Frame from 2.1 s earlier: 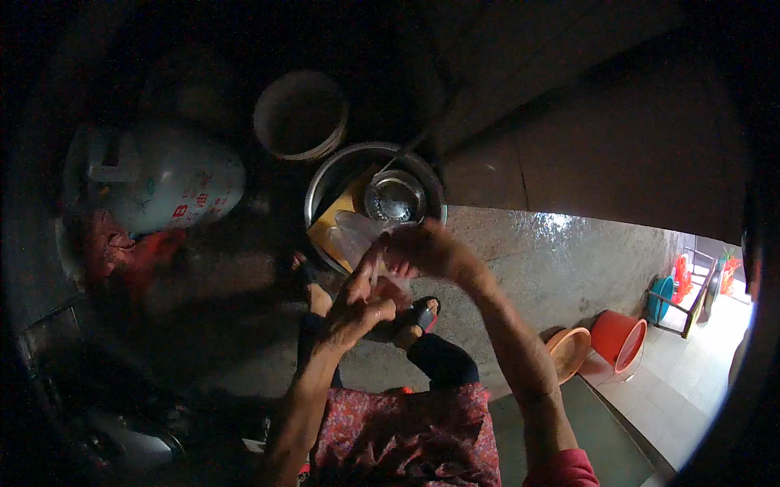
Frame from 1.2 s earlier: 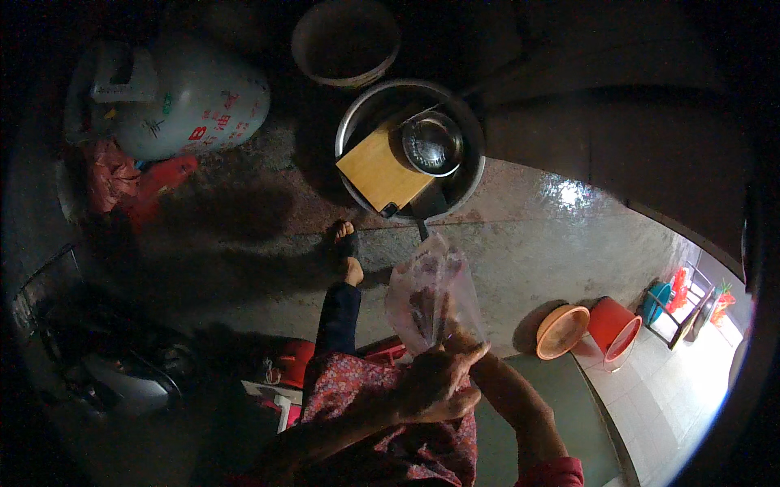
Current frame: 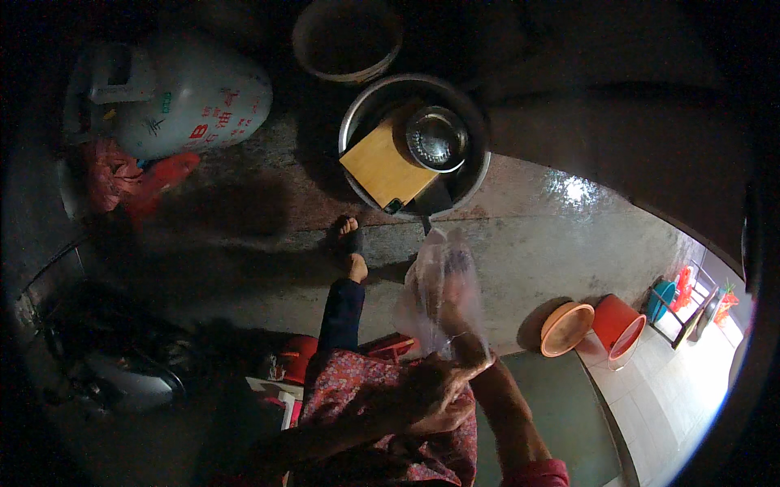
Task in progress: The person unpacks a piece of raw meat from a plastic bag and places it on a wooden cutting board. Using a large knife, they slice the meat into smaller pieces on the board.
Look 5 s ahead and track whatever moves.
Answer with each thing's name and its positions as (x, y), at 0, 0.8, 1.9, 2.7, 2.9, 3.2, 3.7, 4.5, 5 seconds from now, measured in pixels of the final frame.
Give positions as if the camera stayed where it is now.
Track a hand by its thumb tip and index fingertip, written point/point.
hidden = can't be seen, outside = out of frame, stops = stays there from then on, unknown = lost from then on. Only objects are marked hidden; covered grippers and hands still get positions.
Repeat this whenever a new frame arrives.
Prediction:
clear plastic bag: (444, 295) (446, 298) (444, 301) (440, 290) (440, 275) (417, 251) (370, 248) (383, 252) (406, 256)
raw meat: (439, 290) (428, 297) (430, 300) (428, 292) (430, 282) (416, 253) (379, 227) (393, 232) (417, 245)
small steel bowl: (436, 139) (436, 139) (436, 139) (436, 139) (436, 139) (436, 139) (444, 135) (431, 161) (438, 152)
left hand: (454, 312)/(453, 261) (485, 408)/(500, 356) (478, 414)/(498, 368) (472, 388)/(485, 339) (468, 375)/(478, 326) (425, 351)/(432, 304) (369, 319)/(376, 316) (372, 329)/(376, 311) (429, 362)/(424, 300)
right hand: (422, 315)/(423, 292) (443, 345)/(441, 322) (459, 351)/(453, 330) (453, 338)/(444, 324) (420, 282)/(419, 270) (416, 300)/(414, 290) (446, 165)/(457, 172) (439, 187)/(438, 191) (414, 318)/(414, 310)

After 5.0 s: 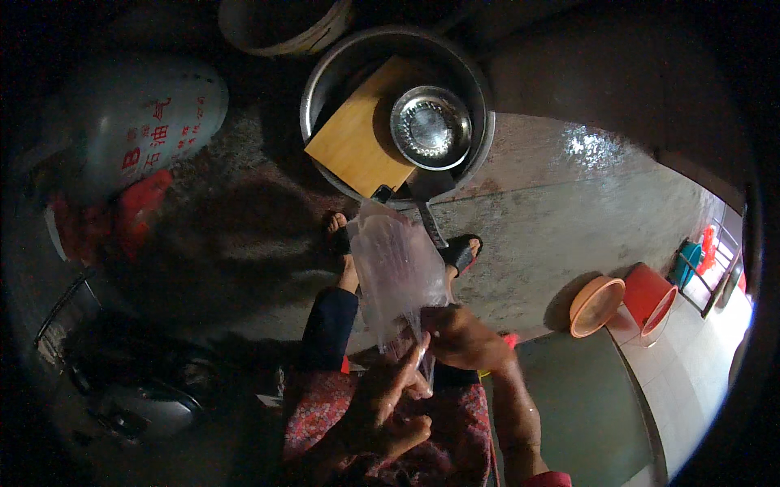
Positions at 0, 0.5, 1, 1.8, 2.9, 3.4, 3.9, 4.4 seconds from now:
clear plastic bag: (397, 274) (434, 298) (438, 290) (419, 279) (342, 251) (352, 272) (384, 265) (398, 285)
raw meat: (407, 262) (429, 277) (429, 313) (422, 286) (474, 145) (437, 130) (445, 128) (445, 122)
left hand: (430, 423)/(422, 340) (473, 441)/(476, 371) (462, 420)/(467, 349) (458, 419)/(456, 335) (337, 385)/(325, 292) (332, 363)/(334, 330) (373, 384)/(372, 332) (394, 393)/(392, 336)
right hand: (416, 350)/(416, 338) (415, 273)/(418, 259) (423, 280)/(426, 263) (415, 310)/(417, 282) (467, 154)/(502, 124) (437, 124)/(440, 115) (415, 158)/(415, 144) (421, 181)/(419, 170)

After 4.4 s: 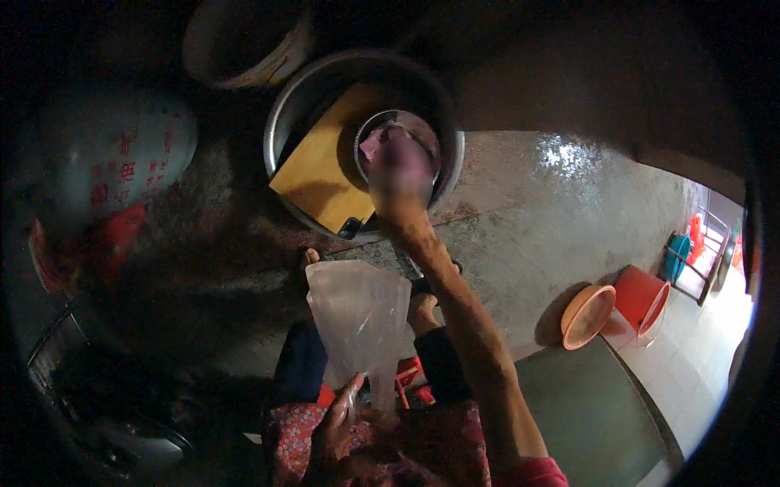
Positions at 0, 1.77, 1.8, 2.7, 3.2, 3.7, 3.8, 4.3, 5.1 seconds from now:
raw meat: (401, 149) (419, 146) stops
left hand: (365, 434)/(361, 375) (738, 277)/(733, 275) (745, 264)/(740, 263) unknown

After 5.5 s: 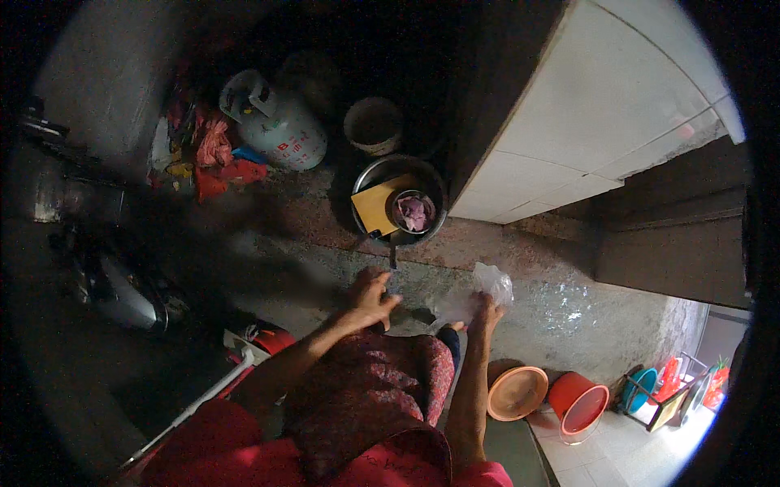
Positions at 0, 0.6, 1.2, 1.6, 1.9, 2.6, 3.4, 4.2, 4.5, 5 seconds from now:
clear plastic bag: (483, 290) (460, 250) (457, 238) (455, 276) (448, 300) (552, 422) (616, 448) (636, 448) (625, 456) (655, 451)
raw meat: (412, 213) (412, 213) (412, 213) (408, 233) (414, 258) (572, 385) (661, 405) (679, 410) (669, 419) (678, 419)
small steel bowl: (412, 212) (412, 212) (412, 212) (410, 236) (414, 260) (571, 386) (660, 406) (677, 411) (667, 419) (676, 418)
wooden cutting board: (381, 207) (381, 207) (381, 207) (377, 220) (387, 237) (564, 345) (671, 371) (691, 382) (682, 391) (693, 396)
large deep steel basin: (397, 200) (397, 200) (398, 203) (391, 229) (398, 245) (564, 356) (664, 383) (682, 396) (669, 405) (688, 405)
steel cleaver: (396, 241) (396, 241) (396, 241) (420, 276) (450, 319) (512, 412) (645, 413) (684, 399) (679, 405) (695, 404)
left hand: (398, 297)/(388, 269) (339, 219)/(334, 219) (347, 187)/(347, 191) (329, 206)/(332, 208) (356, 195)/(360, 200) (548, 271)/(549, 278) (686, 320)/(681, 330) (707, 353)/(702, 361) (699, 366)/(693, 374) (699, 374)/(695, 376)
right hand: (485, 292)/(482, 291) (449, 259)/(450, 263) (448, 238)/(445, 239) (433, 268)/(434, 274) (437, 297)/(433, 301) (544, 418)/(539, 418) (618, 441)/(613, 441) (641, 441)/(634, 440) (631, 448)/(622, 445) (657, 451)/(652, 452)

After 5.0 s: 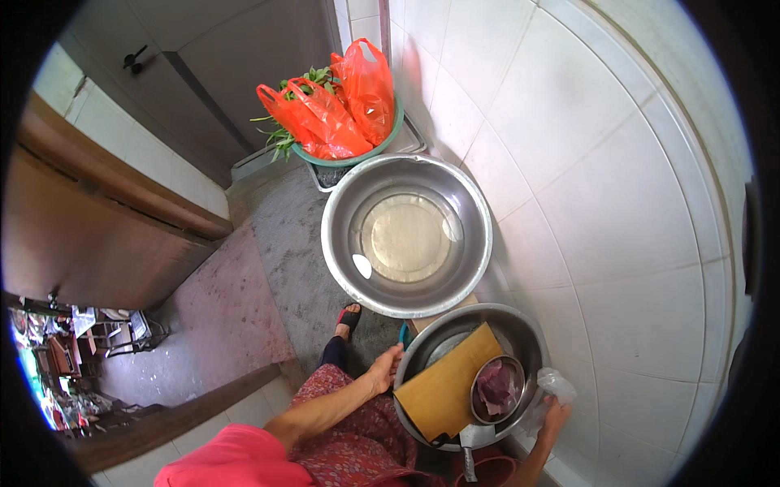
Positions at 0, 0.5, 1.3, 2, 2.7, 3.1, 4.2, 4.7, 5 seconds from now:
clear plastic bag: (553, 387) (404, 144) (383, 152) stops
raw meat: (497, 388) (497, 388) (497, 388) (497, 388) (502, 399) (513, 406) (470, 309) stops
small steel bowl: (498, 390) (498, 390) (498, 390) (483, 386) (496, 400) (509, 408) (472, 310) stops
wooden cutting board: (448, 387) (448, 387) (448, 387) (460, 389) (484, 393) (484, 354) (486, 300) stops
left hand: (399, 342)/(409, 356) (294, 310)/(300, 313) (312, 299)/(317, 306) (422, 377)/(422, 353) (453, 368)/(443, 361) (432, 328)/(435, 318) (415, 277)/(416, 260) (430, 325)/(434, 293) (426, 324)/(432, 296)
right hand: (553, 397)/(553, 394) (434, 147)/(428, 124) (373, 282)/(383, 275) (472, 412)/(467, 417) (486, 432)/(485, 437) (492, 441)/(491, 447) (471, 342)/(494, 336) (448, 320)/(458, 301) (452, 320)/(455, 300)

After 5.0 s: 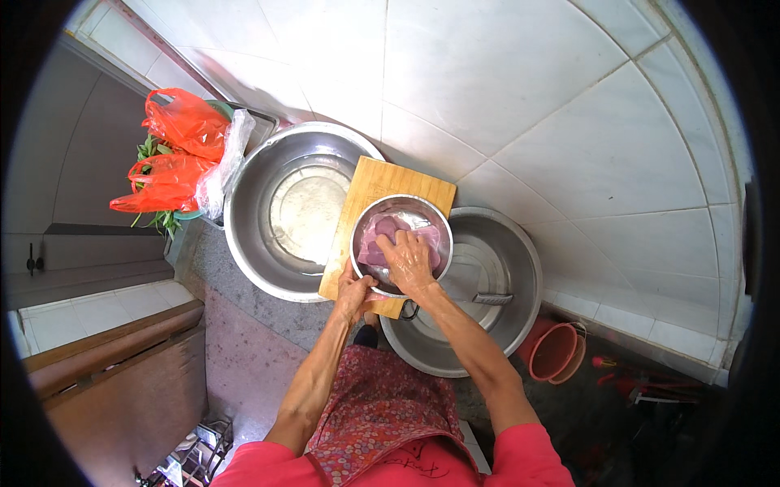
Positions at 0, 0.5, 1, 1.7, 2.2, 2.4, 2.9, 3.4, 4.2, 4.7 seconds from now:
raw meat: (397, 242) (390, 230) (389, 220) (385, 235) stops
small steel bowl: (401, 246) (392, 254) (321, 283) (407, 301) (551, 423) (546, 415) (455, 339) (346, 337) (459, 327) (467, 314)
steel cleaver: (470, 297) (470, 297) (470, 297) (470, 297) (470, 297) (470, 297) (470, 297) (451, 286) (534, 301) (529, 337)
left hand: (373, 280)/(363, 249) (368, 284)/(356, 252) (304, 323)/(288, 296) (350, 327)/(342, 289) (501, 405)/(511, 379) (466, 377)/(460, 361) (404, 368)/(401, 356) (312, 374)/(312, 363) (425, 341)/(425, 334) (417, 306)/(411, 305)
right hand: (395, 260)/(382, 242) (392, 239)/(400, 203) (386, 236)/(387, 215) (444, 294)/(429, 294) (521, 430)/(522, 423) (519, 428)/(518, 422) (481, 362)/(477, 351) (477, 308)/(476, 296) (538, 353)/(542, 341) (521, 382)/(523, 378)

